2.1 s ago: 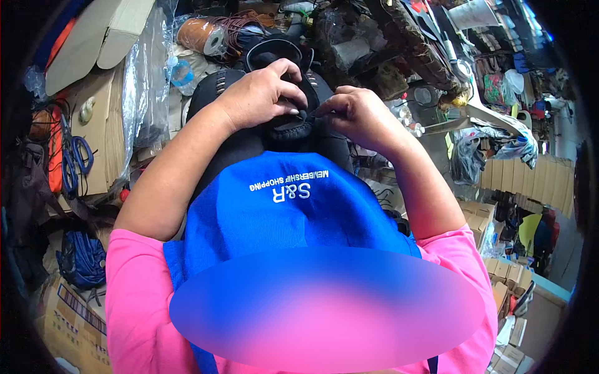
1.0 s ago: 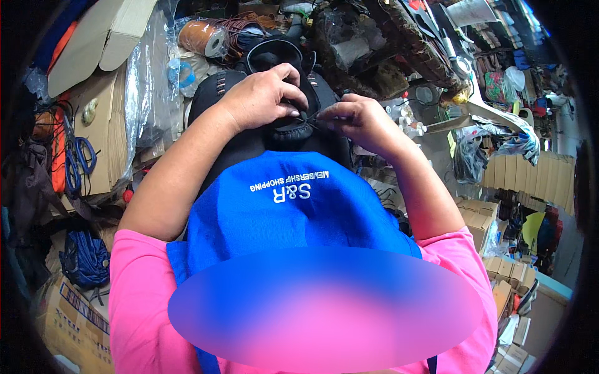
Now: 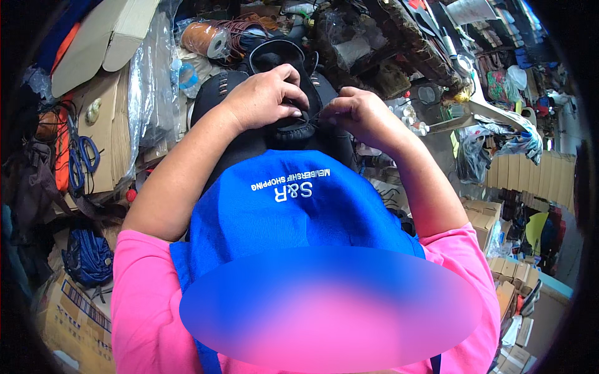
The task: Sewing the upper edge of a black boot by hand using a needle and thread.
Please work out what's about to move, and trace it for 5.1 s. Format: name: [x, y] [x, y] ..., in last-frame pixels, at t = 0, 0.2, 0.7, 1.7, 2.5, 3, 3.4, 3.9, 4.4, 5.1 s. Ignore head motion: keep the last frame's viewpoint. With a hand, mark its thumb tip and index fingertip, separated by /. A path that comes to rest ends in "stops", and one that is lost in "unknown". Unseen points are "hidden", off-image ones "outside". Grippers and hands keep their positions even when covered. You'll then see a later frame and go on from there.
left hand: [294, 116]/[301, 106] [296, 114]/[302, 105] [296, 111]/[300, 104] [296, 115]/[306, 111] [304, 117]/[314, 114] [299, 117]/[312, 113] stops

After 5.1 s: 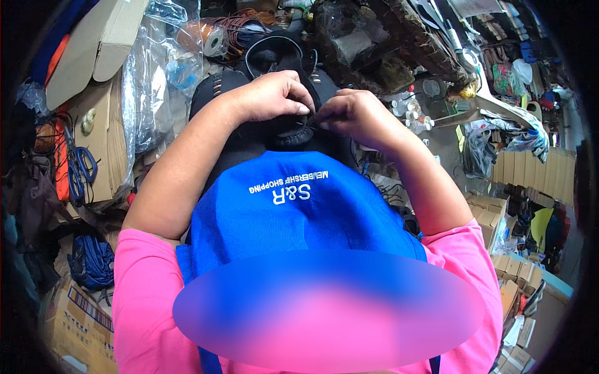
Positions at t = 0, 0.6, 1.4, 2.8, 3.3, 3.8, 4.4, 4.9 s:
steel sewing needle: hidden hidden [284, 125] [298, 120] [301, 120] [299, 120] [294, 118] [307, 118]
black thread: hidden [313, 125] [290, 116] [317, 133] [321, 131] [318, 131] [253, 85] [284, 102]
left hand: [300, 116]/[308, 110] [297, 119]/[311, 113] [267, 132]/[273, 125] [281, 121]/[292, 117] [280, 122]/[293, 118] [282, 120]/[293, 115] [285, 126]/[286, 117] [290, 117]/[290, 112]
right hand: [329, 128]/[321, 120] [322, 125]/[321, 120] [328, 140]/[314, 126] [328, 124]/[313, 118] [329, 127]/[314, 118] [327, 128]/[313, 118] [319, 126]/[311, 112] [314, 122]/[317, 118]

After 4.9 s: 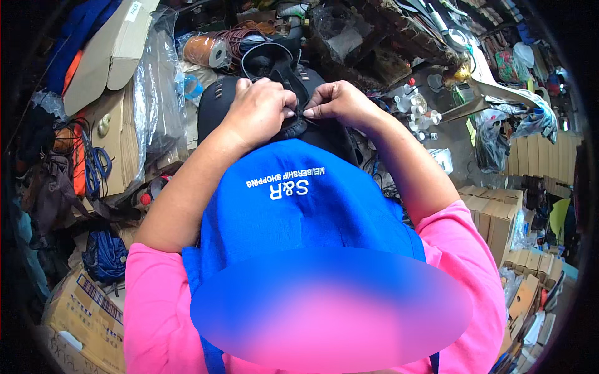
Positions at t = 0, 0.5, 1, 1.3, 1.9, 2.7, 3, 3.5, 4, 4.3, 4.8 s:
steel sewing needle: [302, 114] [318, 112] [324, 109] [327, 107] hidden hidden hidden [323, 95] [310, 106] [306, 112] [304, 114]
black thread: [279, 101] [308, 116] [310, 118] [312, 115] [285, 117] [271, 110] [280, 109] [307, 110] [312, 113] hidden hidden
left hand: [285, 114]/[285, 109] [283, 114]/[283, 108] [287, 116]/[289, 112] [282, 117]/[287, 114] [253, 126]/[263, 120] [207, 86]/[216, 99] [92, 141]/[96, 144] [263, 105]/[269, 89] [291, 107]/[294, 95] [288, 113]/[295, 105] [283, 120]/[300, 112]
right hand: [309, 117]/[312, 114] [322, 124]/[322, 119] [337, 135]/[340, 125] [342, 96]/[344, 91] [331, 117]/[316, 110] [330, 71]/[318, 83] [420, 83]/[417, 87] [336, 101]/[328, 91] [322, 107]/[315, 102] [316, 116]/[311, 109] [320, 118]/[312, 115]

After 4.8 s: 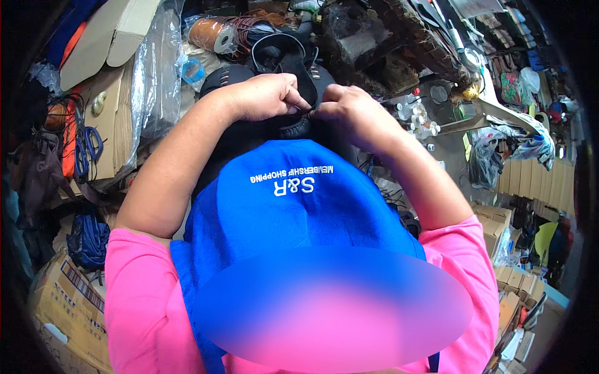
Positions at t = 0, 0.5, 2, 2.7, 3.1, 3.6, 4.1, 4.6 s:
black boot: [287, 84] [285, 84] [274, 84] [282, 74] [292, 78] [285, 82] stops
steel sewing needle: [310, 112] hidden hidden hidden hidden hidden [336, 109] [320, 105]
black thread: hidden hidden [267, 105] [268, 103] [275, 99] [295, 106] [321, 116] hidden
left hand: [287, 116]/[305, 109] [289, 109]/[299, 95] [248, 50]/[229, 46] [242, 56]/[227, 51] [256, 62]/[238, 52] [301, 91]/[312, 86] [305, 95]/[307, 91] [301, 98]/[310, 94]
right hand: [326, 118]/[318, 114] [317, 116]/[307, 112] [306, 111]/[303, 79] [299, 110]/[310, 113] [309, 100]/[319, 100] [310, 104]/[329, 100] [349, 119]/[354, 122] [331, 112]/[326, 103]

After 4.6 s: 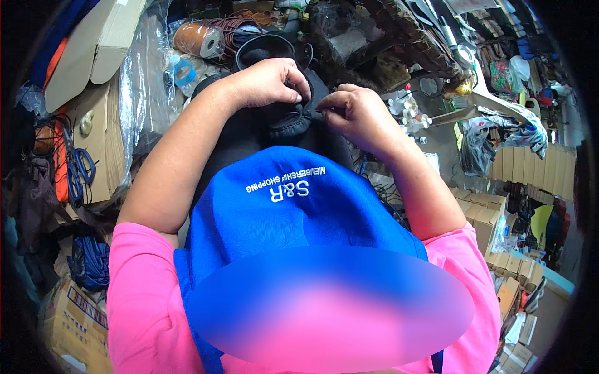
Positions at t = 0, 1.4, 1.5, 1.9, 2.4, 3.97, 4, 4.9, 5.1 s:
steel sewing needle: hidden hidden hidden [270, 110] [285, 110] [295, 111] [295, 111] [336, 100] [338, 82]
steel sewing needle: [314, 110] [301, 110] [299, 111] [296, 111] [296, 108] hidden hidden hidden hidden
black thread: hidden [289, 113] [284, 114] [285, 110] [307, 116] hidden hidden [317, 114] [318, 106]
left hand: [295, 103]/[304, 99] [259, 98]/[284, 84] [248, 110]/[275, 95] [258, 123]/[260, 116] [268, 116]/[278, 108] [281, 114]/[278, 109] [281, 115]/[279, 109] [285, 113]/[285, 106] [284, 114]/[285, 108]
right hand: [327, 117]/[321, 108] [318, 124]/[307, 112] [319, 130]/[305, 117] [316, 126]/[302, 114] [318, 110]/[301, 106] [304, 114]/[298, 106] [303, 114]/[298, 107] [340, 105]/[341, 103] [342, 86]/[344, 77]

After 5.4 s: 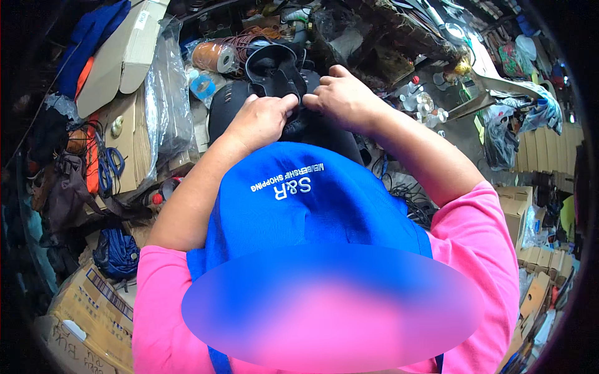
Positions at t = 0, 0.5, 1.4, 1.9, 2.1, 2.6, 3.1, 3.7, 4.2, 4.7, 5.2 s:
black boot: [282, 86] [281, 89] [282, 89] [283, 88] [282, 88] [283, 91] [285, 88] [277, 90] [277, 90] [276, 91] [281, 135]
steel sewing needle: [352, 77] [377, 75] [317, 92] [311, 105] [308, 109] [305, 109] [302, 109] hidden hidden hidden hidden
black thread: [304, 114] [294, 108] [311, 107] [315, 112] [315, 116] [310, 115] [306, 113] [288, 106] [281, 108] [249, 172] [256, 188]
left hand: [283, 114]/[287, 107] [178, 128]/[179, 126] [275, 106]/[283, 89] [296, 106]/[299, 99] [296, 109]/[301, 102] [286, 116]/[303, 107] [287, 107]/[287, 81] [205, 61]/[205, 87] [199, 131]/[208, 115] [269, 369]/[288, 311] outside/[279, 363]
right hand: [323, 108]/[314, 105] [385, 78]/[382, 77] [331, 96]/[326, 89] [318, 107]/[313, 101] [319, 112]/[315, 106] [321, 115]/[313, 113] [310, 110]/[306, 108] [349, 118]/[363, 122] [346, 83]/[343, 59] [291, 98]/[291, 72] [418, 266]/[350, 223]

